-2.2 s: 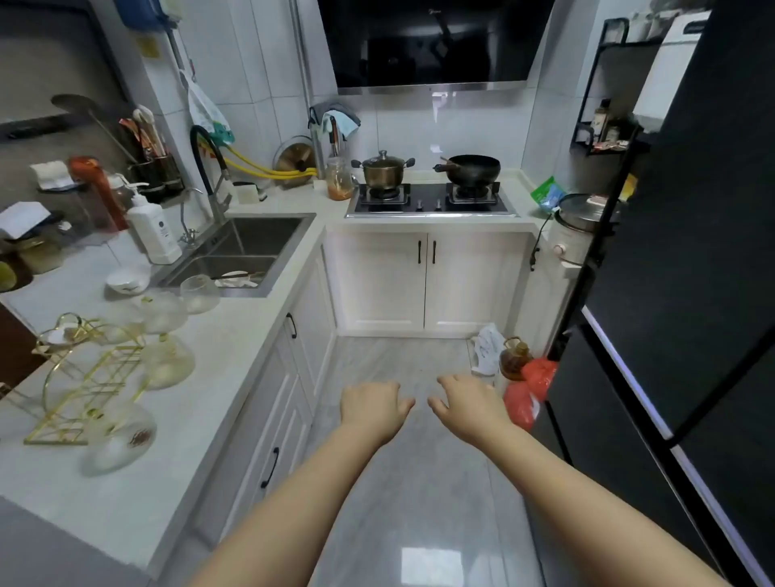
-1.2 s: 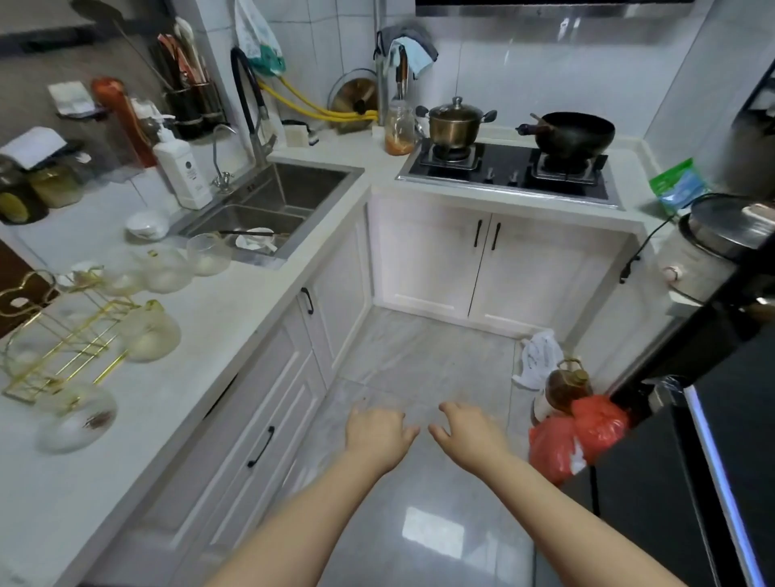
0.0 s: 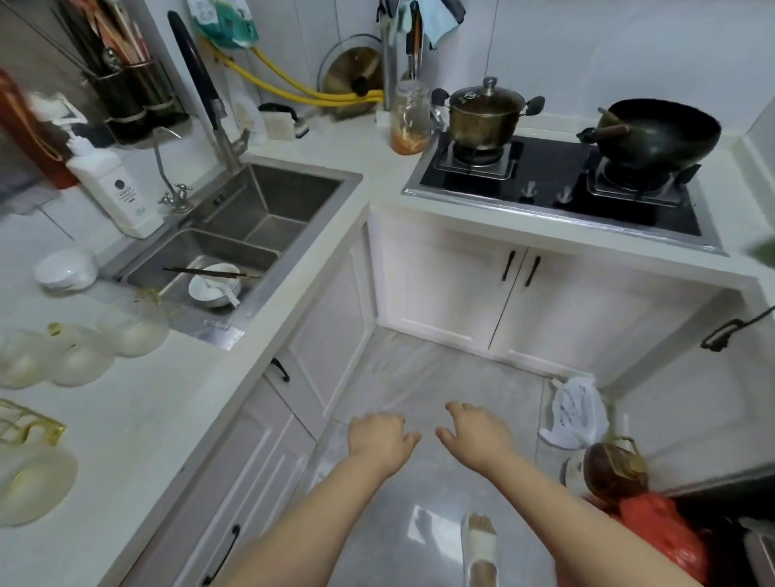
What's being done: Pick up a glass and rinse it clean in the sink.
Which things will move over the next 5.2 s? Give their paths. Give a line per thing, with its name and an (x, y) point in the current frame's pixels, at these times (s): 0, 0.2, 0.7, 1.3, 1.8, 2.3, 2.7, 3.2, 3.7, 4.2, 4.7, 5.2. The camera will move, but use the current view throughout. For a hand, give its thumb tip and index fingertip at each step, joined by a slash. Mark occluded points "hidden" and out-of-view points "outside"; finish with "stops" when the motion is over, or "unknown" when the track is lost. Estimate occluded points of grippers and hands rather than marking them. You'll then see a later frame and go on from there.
left hand: (415, 431)/(396, 425) (427, 393)/(407, 393) (432, 348)/(414, 355) (404, 290)/(389, 297) (381, 264)/(366, 274) (387, 231)/(373, 244) (350, 204)/(337, 218) (279, 213)/(268, 224) (255, 222)/(246, 235) (223, 234)/(202, 247) (153, 296)/(93, 319) (154, 302)/(112, 323)
right hand: (439, 424)/(449, 407) (449, 387)/(455, 370) (453, 335)/(452, 320) (423, 278)/(428, 271) (396, 248)/(395, 244) (394, 222)/(390, 221) (354, 195)/(346, 190) (286, 205)/(282, 202) (260, 211)/(252, 208) (229, 224)/(211, 225) (166, 273)/(147, 275) (146, 293)/(143, 301)

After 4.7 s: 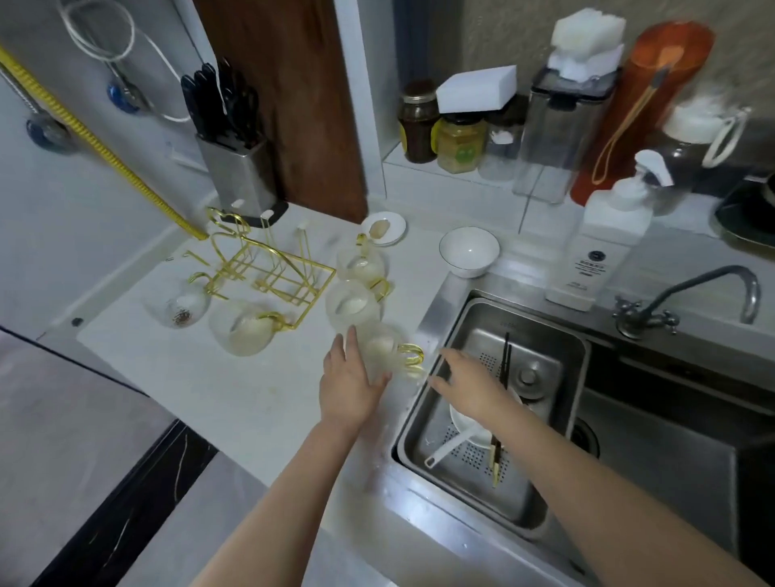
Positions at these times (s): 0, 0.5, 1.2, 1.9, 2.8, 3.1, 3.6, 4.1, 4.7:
textured glass cup with gold handle: (379, 349) (380, 348) (602, 394) (765, 478) outside outside outside outside (738, 436)
left hand: (389, 370)/(347, 326) (388, 371)/(365, 336) (620, 436)/(606, 372) outside/(771, 440) outside outside outside outside outside/(720, 384)
right hand: (428, 374)/(439, 345) (410, 354)/(406, 351) (644, 433)/(641, 416) outside outside outside outside outside outside

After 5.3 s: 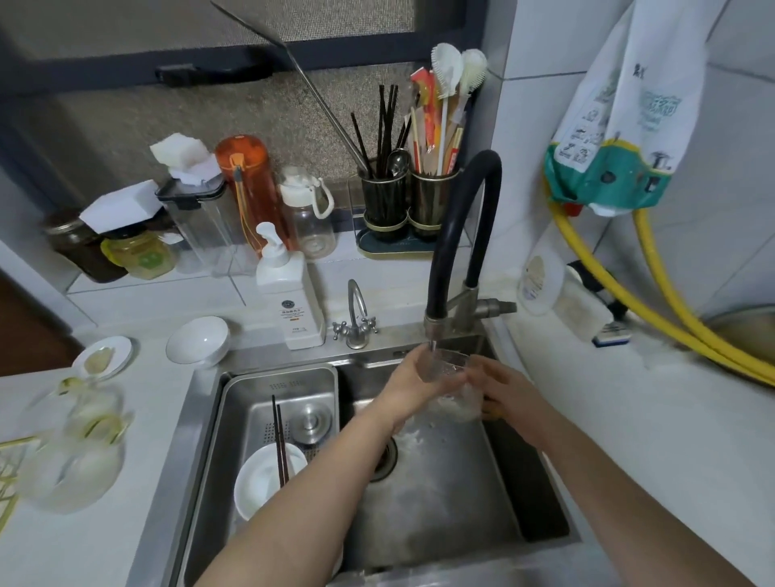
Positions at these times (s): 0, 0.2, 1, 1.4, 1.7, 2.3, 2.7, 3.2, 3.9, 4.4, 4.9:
textured glass cup with gold handle: (452, 385) (428, 383) (434, 383) (427, 379) (416, 372) (432, 389) (426, 398) (427, 375) (428, 391) (419, 366) (421, 377)
left hand: (473, 380)/(442, 354) (444, 391)/(415, 347) (445, 399)/(423, 358) (438, 384)/(416, 349) (427, 379)/(408, 338) (444, 361)/(424, 357) (446, 346)/(421, 373) (439, 336)/(423, 356) (447, 414)/(428, 360) (430, 357)/(410, 332) (414, 354)/(406, 351)
right hand: (461, 368)/(458, 363) (436, 380)/(435, 349) (441, 381)/(445, 350) (434, 372)/(436, 347) (423, 369)/(431, 340) (440, 360)/(439, 369) (437, 362)/(434, 391) (440, 344)/(429, 368) (436, 400)/(429, 370) (450, 354)/(429, 352) (428, 374)/(438, 352)

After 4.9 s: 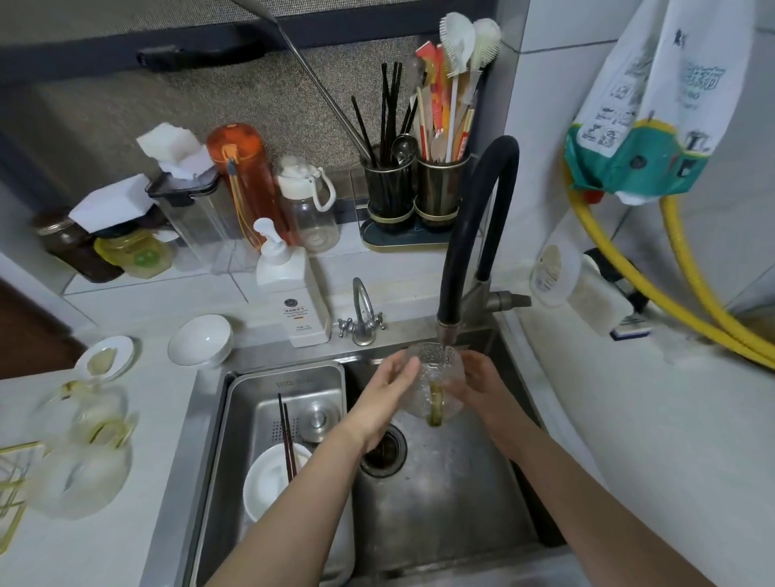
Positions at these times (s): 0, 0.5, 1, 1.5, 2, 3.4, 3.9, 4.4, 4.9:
textured glass cup with gold handle: (432, 381) (436, 379) (449, 376) (434, 385) (433, 373) (443, 374) (460, 365) (456, 366) (451, 384)
left hand: (425, 358)/(415, 351) (424, 347)/(433, 350) (442, 373)/(427, 345) (431, 400)/(413, 351) (433, 382)/(411, 338) (471, 390)/(434, 344) (485, 379)/(451, 341) (485, 379)/(448, 337) (467, 401)/(444, 364)
right hand: (439, 379)/(449, 353) (431, 387)/(432, 350) (435, 391)/(455, 348) (430, 385)/(433, 349) (430, 363)/(434, 328) (468, 336)/(453, 333) (518, 297)/(514, 299) (511, 283)/(501, 292) (470, 356)/(459, 348)

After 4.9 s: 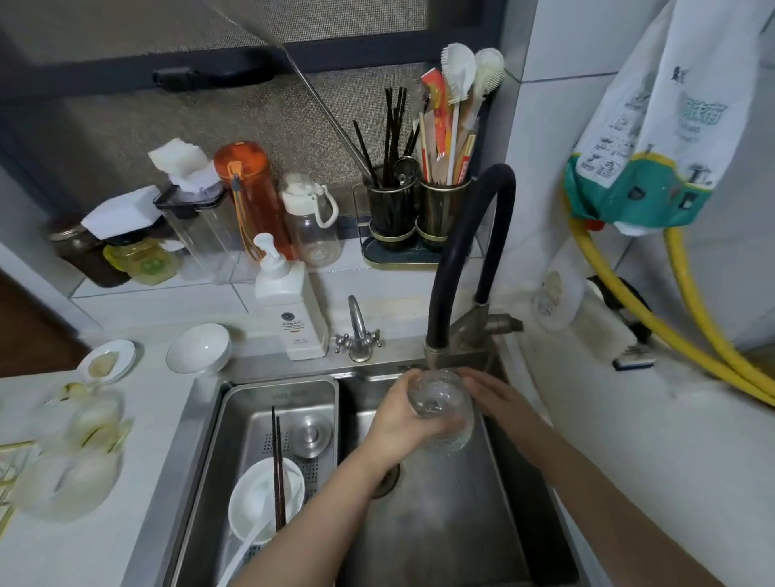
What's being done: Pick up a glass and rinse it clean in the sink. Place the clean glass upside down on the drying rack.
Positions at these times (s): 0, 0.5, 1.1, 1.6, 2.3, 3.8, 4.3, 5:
textured glass cup with gold handle: (441, 409) (431, 443) (416, 445) (414, 450) (408, 430) outside outside outside
left hand: (456, 428)/(435, 388) (435, 411)/(430, 426) (410, 403)/(416, 425) (419, 455)/(402, 404) (395, 460)/(380, 401) outside outside outside
right hand: (461, 381)/(452, 372) (433, 455)/(441, 400) (411, 434)/(422, 400) (405, 412)/(409, 424) (416, 485)/(420, 389) outside outside outside

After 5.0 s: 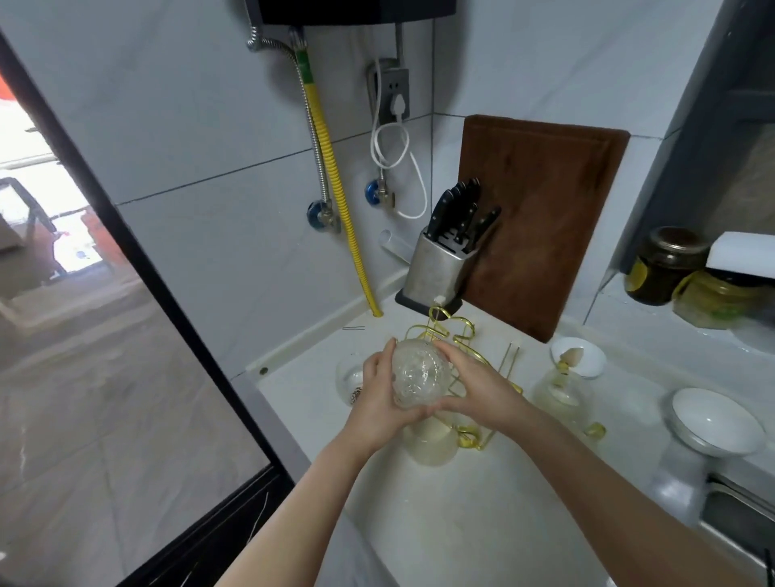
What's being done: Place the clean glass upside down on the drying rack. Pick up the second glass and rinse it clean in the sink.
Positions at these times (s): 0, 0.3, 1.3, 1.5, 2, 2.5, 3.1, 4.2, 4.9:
gold-handled glass cup with brown residue: (351, 381) (351, 381) (351, 381) (351, 381) (351, 381) (351, 381) (360, 375) (354, 383) outside
left hand: (437, 410)/(393, 338) (424, 397)/(396, 333) (432, 392)/(406, 333) (431, 395)/(406, 337) (426, 403)/(401, 346) (410, 406)/(388, 352) (354, 387)/(337, 339) (342, 406)/(338, 360) outside/(687, 549)
right hand: (426, 406)/(429, 340) (421, 390)/(430, 334) (432, 386)/(439, 342) (432, 387)/(439, 343) (426, 395)/(432, 351) (408, 382)/(418, 338) (333, 385)/(366, 358) (347, 394)/(368, 372) outside

